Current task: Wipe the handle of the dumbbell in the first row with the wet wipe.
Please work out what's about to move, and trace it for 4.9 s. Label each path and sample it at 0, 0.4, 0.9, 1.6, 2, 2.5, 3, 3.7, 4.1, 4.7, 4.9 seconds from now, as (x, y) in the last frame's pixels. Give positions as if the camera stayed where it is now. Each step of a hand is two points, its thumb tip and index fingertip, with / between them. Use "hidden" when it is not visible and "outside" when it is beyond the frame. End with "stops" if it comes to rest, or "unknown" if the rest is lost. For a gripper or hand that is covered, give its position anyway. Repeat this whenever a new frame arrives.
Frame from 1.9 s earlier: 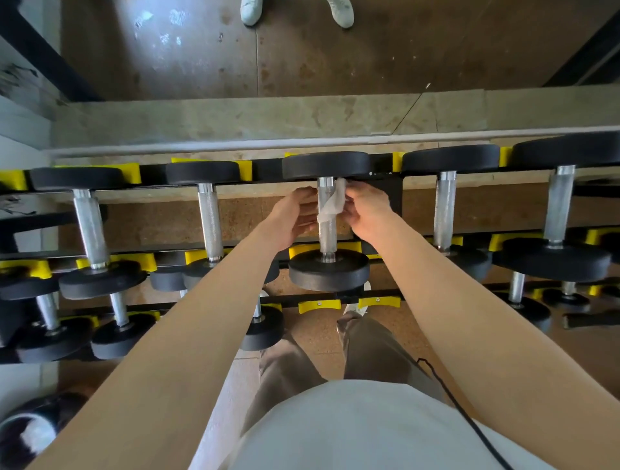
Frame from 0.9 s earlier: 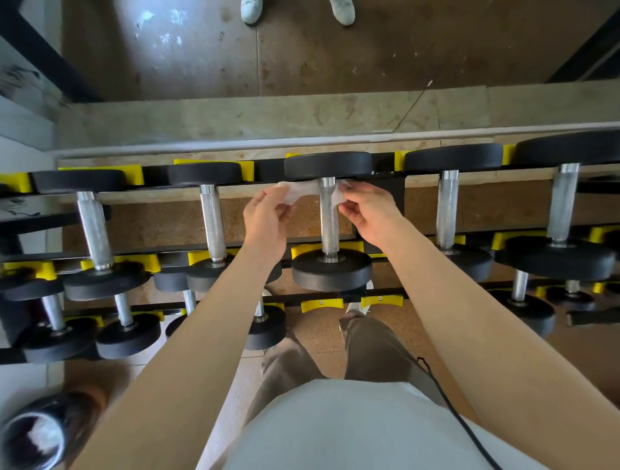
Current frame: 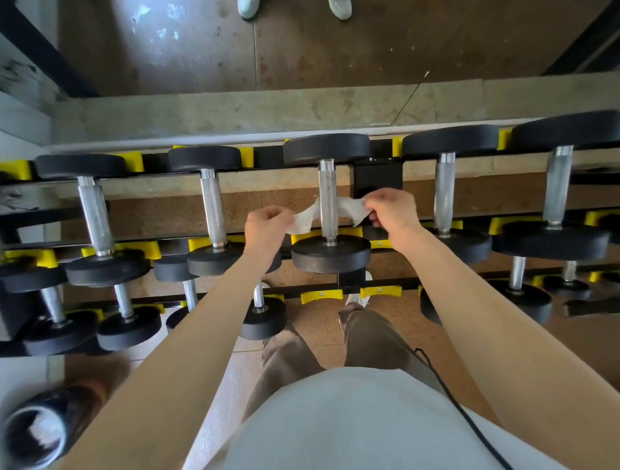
white wet wipe: (327, 210) (340, 230) (345, 232) (420, 245) (460, 235) (458, 177) (463, 175) (436, 175) (437, 208) (471, 186) (460, 168)
left hand: (290, 217)/(295, 213) (304, 234)/(308, 236) (312, 232)/(317, 239) (403, 243)/(406, 240) (453, 234)/(449, 228) (435, 217)/(438, 203) (432, 225)/(434, 205) (434, 176)/(424, 170) (440, 218)/(430, 211) (462, 196)/(455, 196) (441, 173)/(441, 172)
right hand: (366, 204)/(362, 199) (372, 232)/(367, 232) (370, 226)/(376, 238) (423, 247)/(416, 232) (461, 238)/(457, 226) (454, 180)/(453, 172) (461, 178)/(460, 170) (459, 219)/(457, 194) (460, 226)/(457, 196) (479, 200)/(472, 180) (478, 175)/(474, 169)

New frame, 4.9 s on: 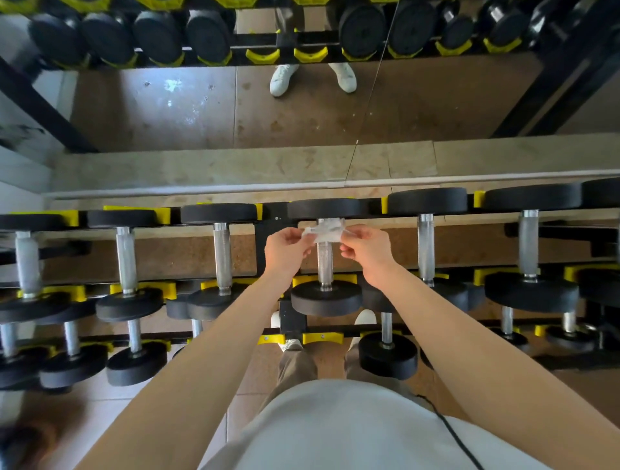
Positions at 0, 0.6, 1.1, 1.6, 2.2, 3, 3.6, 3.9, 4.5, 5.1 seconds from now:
white wet wipe: (326, 231) (318, 229) (314, 250) (318, 281) (353, 268) (311, 229) (311, 232) (326, 244) (315, 277) (339, 274)
left hand: (311, 234)/(310, 234) (300, 232)/(301, 225) (290, 254)/(292, 251) (297, 281)/(294, 280) (309, 263)/(309, 265) (304, 225)/(304, 224) (295, 234)/(298, 231) (304, 242)/(304, 236) (295, 281)/(298, 275) (333, 269)/(332, 279)
right hand: (342, 237)/(341, 232) (337, 229)/(339, 226) (337, 249)/(339, 243) (338, 281)/(338, 277) (370, 255)/(368, 249) (331, 230)/(329, 226) (336, 228)/(337, 224) (347, 250)/(347, 246) (340, 279)/(339, 277) (348, 276)/(343, 269)

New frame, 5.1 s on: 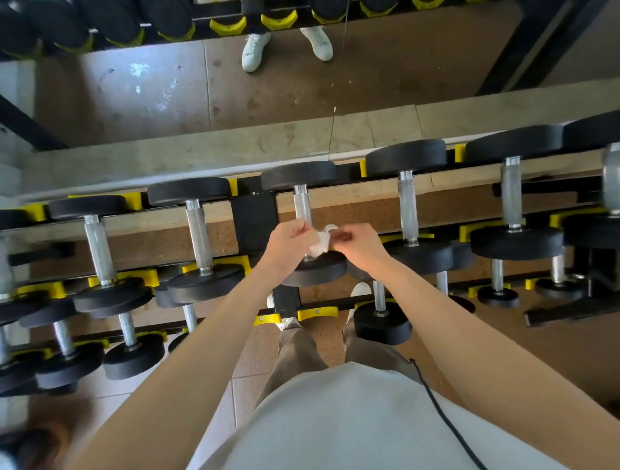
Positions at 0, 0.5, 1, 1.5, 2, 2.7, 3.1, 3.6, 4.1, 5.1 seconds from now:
white wet wipe: (321, 241) (436, 194) (417, 227) (404, 223) (401, 193) (411, 228) (419, 203) (402, 179) (394, 185) (417, 239)
left hand: (313, 236)/(313, 246) (399, 235)/(397, 225) (379, 241)/(382, 233) (401, 223)/(401, 207) (401, 193)/(398, 193) (411, 230)/(404, 230) (419, 203)/(413, 200) (376, 180)/(374, 180) (367, 189)/(364, 191) (387, 244)/(390, 239)
right hand: (331, 244)/(326, 237) (439, 194)/(447, 185) (422, 227)/(419, 218) (408, 231)/(405, 222) (417, 225)/(418, 202) (421, 227)/(417, 203) (430, 197)/(428, 192) (436, 174)/(437, 171) (432, 178)/(432, 182) (452, 232)/(450, 226)

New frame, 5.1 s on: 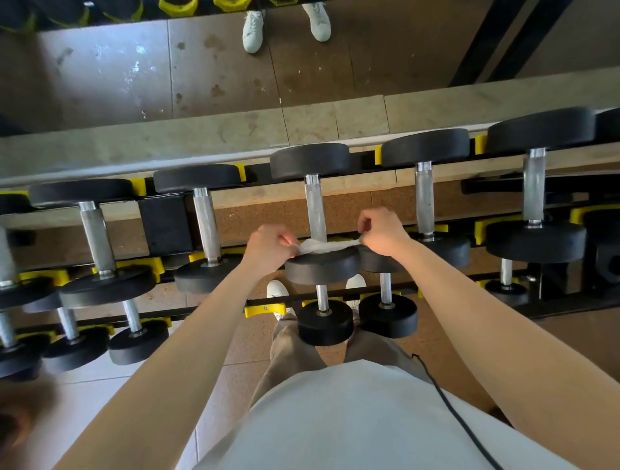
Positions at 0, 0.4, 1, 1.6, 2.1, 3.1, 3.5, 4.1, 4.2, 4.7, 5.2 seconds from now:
white wet wipe: (325, 246) (326, 241) (323, 209) (305, 194) (327, 184) (329, 221) (334, 237) (329, 232) (340, 234) (387, 261) (433, 210)
left hand: (295, 251)/(297, 245) (299, 238)/(299, 233) (303, 200)/(301, 200) (294, 190)/(296, 194) (304, 191)/(303, 187) (300, 226)/(307, 226) (302, 245)/(305, 243) (302, 239)/(307, 227) (310, 240)/(310, 217) (384, 249)/(378, 248) (420, 210)/(415, 203)
right hand: (363, 239)/(358, 233) (367, 227)/(363, 224) (348, 208)/(347, 201) (324, 187)/(319, 182) (343, 185)/(344, 176) (353, 219)/(348, 220) (350, 237)/(353, 244) (337, 237)/(334, 240) (351, 237)/(346, 238) (390, 262)/(387, 245) (444, 215)/(448, 207)

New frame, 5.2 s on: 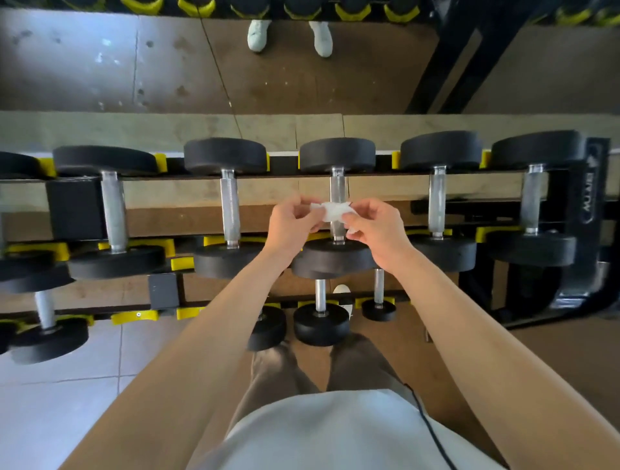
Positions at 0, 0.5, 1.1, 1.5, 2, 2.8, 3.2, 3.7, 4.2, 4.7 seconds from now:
white wet wipe: (334, 210) (355, 190) (343, 201) (340, 181) (324, 203) (339, 204) (344, 189) (347, 186) (343, 187) (348, 202)
left hand: (322, 210)/(319, 203) (326, 201)/(330, 196) (344, 210)/(342, 193) (336, 188)/(330, 189) (323, 207)/(318, 196) (336, 209)/(338, 197) (321, 190)/(323, 186) (338, 177)/(343, 173) (333, 181)/(327, 171) (343, 192)/(342, 187)
right hand: (344, 216)/(347, 209) (356, 186)/(356, 184) (345, 200)/(345, 196) (338, 217)/(344, 200) (338, 216)/(345, 198) (345, 210)/(347, 200) (372, 181)/(367, 182) (374, 184)/(374, 181) (352, 197)/(350, 185) (355, 198)/(348, 191)

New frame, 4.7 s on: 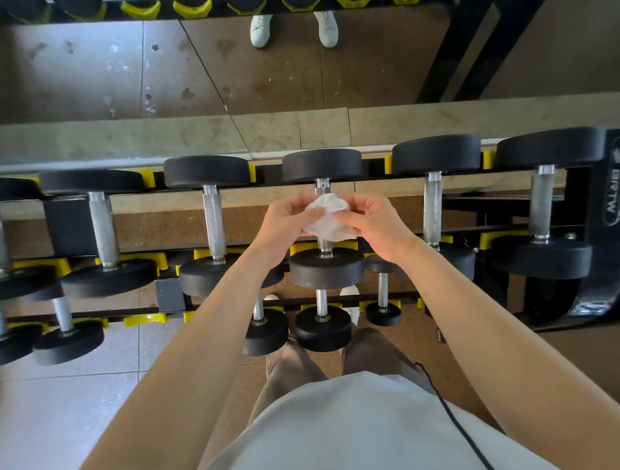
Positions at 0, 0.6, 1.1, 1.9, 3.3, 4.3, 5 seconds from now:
white wet wipe: (329, 217) (311, 192) (309, 192) (324, 218) (305, 217) (311, 189) (345, 199)
left hand: (323, 208)/(322, 201) (295, 187)/(292, 189) (291, 189)/(288, 192) (300, 224)/(296, 228) (297, 201)/(299, 202) (296, 190)/(299, 191) (314, 206)/(316, 207)
right hand: (336, 213)/(330, 206) (327, 190)/(326, 188) (327, 190)/(326, 187) (349, 222)/(353, 221) (341, 222)/(346, 205) (337, 184)/(336, 181) (357, 197)/(361, 191)

